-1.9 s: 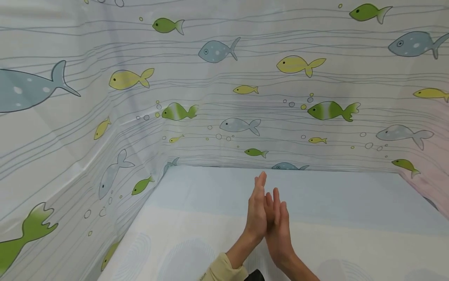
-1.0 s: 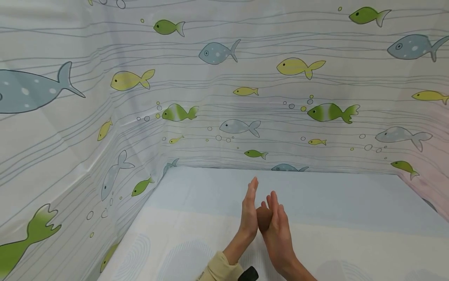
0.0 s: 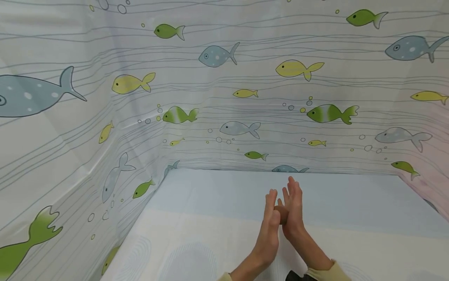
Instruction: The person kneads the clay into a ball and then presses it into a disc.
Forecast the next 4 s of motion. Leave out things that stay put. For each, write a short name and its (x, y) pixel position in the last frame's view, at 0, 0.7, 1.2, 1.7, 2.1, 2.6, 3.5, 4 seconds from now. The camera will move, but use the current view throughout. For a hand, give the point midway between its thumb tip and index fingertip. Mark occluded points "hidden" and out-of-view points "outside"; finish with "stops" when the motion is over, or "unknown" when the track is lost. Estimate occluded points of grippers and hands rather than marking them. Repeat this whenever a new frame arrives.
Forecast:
brown clay ball: (281, 214) (266, 214) (261, 216) (266, 217) (279, 218) (285, 216) (268, 217) (264, 217)
left hand: (272, 199) (255, 181) (249, 182) (255, 189) (266, 200) (276, 201) (256, 184) (250, 186)
right hand: (289, 181) (275, 200) (268, 209) (270, 200) (290, 185) (292, 187) (277, 205) (275, 203)

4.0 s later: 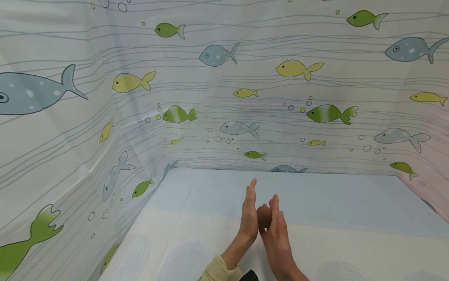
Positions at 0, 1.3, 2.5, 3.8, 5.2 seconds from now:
brown clay ball: (264, 216) (274, 219) (266, 219) (277, 221) (280, 222)
left hand: (250, 185) (264, 196) (255, 192) (269, 187) (270, 204)
right hand: (275, 203) (276, 195) (278, 202) (271, 218) (288, 192)

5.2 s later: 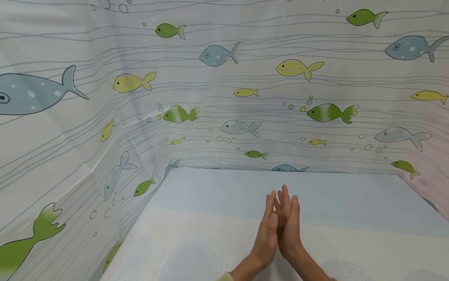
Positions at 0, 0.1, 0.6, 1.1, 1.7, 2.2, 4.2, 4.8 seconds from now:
brown clay ball: (280, 221) (282, 218) (284, 218) (267, 218) (264, 220) (280, 219) (266, 219) (283, 219)
left hand: (270, 202) (272, 203) (275, 203) (258, 185) (255, 185) (273, 205) (256, 189) (276, 206)
right hand: (288, 191) (290, 188) (290, 186) (274, 203) (262, 208) (287, 190) (269, 198) (288, 184)

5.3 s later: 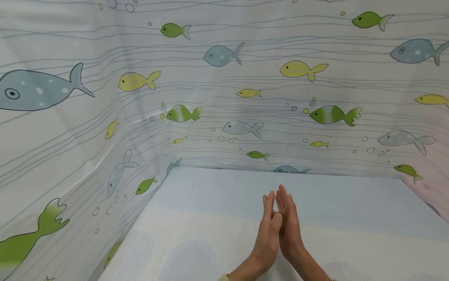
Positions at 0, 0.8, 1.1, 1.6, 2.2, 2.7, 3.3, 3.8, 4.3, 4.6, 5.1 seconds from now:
brown clay ball: (282, 222) (267, 219) (268, 220) (282, 222) (277, 224) (264, 221) (271, 223) (283, 222) (285, 223) (271, 220) (268, 217)
left hand: (271, 202) (254, 183) (257, 188) (273, 206) (264, 193) (249, 183) (258, 197) (276, 209) (274, 202) (262, 188) (255, 188)
right hand: (282, 190) (273, 204) (275, 200) (287, 188) (278, 198) (270, 206) (279, 198) (291, 191) (283, 198) (276, 203) (278, 199)

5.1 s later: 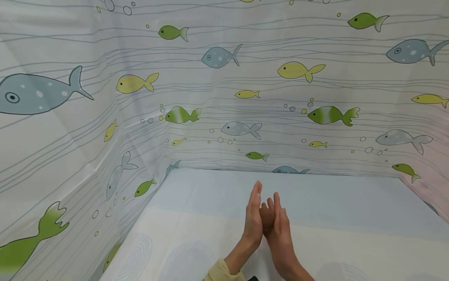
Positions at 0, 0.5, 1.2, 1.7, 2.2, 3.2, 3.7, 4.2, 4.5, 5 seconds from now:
brown clay ball: (267, 218) (272, 219) (283, 218) (273, 220) (267, 218) (285, 221) (282, 224) (270, 221) stops
left hand: (254, 188) (262, 195) (274, 203) (265, 191) (257, 189) (276, 209) (274, 205) (258, 187) (255, 185) (255, 192)
right hand: (277, 199) (280, 195) (289, 190) (277, 202) (279, 203) (295, 190) (288, 195) (275, 203) (275, 208) (279, 202)

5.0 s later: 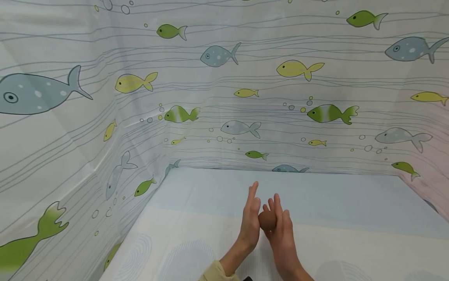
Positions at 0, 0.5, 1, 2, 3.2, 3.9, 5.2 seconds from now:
brown clay ball: (267, 220) (281, 218) (278, 219) (265, 213) (271, 221) (261, 219) (282, 219)
left hand: (254, 191) (273, 205) (271, 198) (254, 179) (257, 194) (245, 182) (272, 196)
right hand: (278, 201) (289, 188) (283, 193) (273, 199) (276, 193) (267, 205) (285, 186)

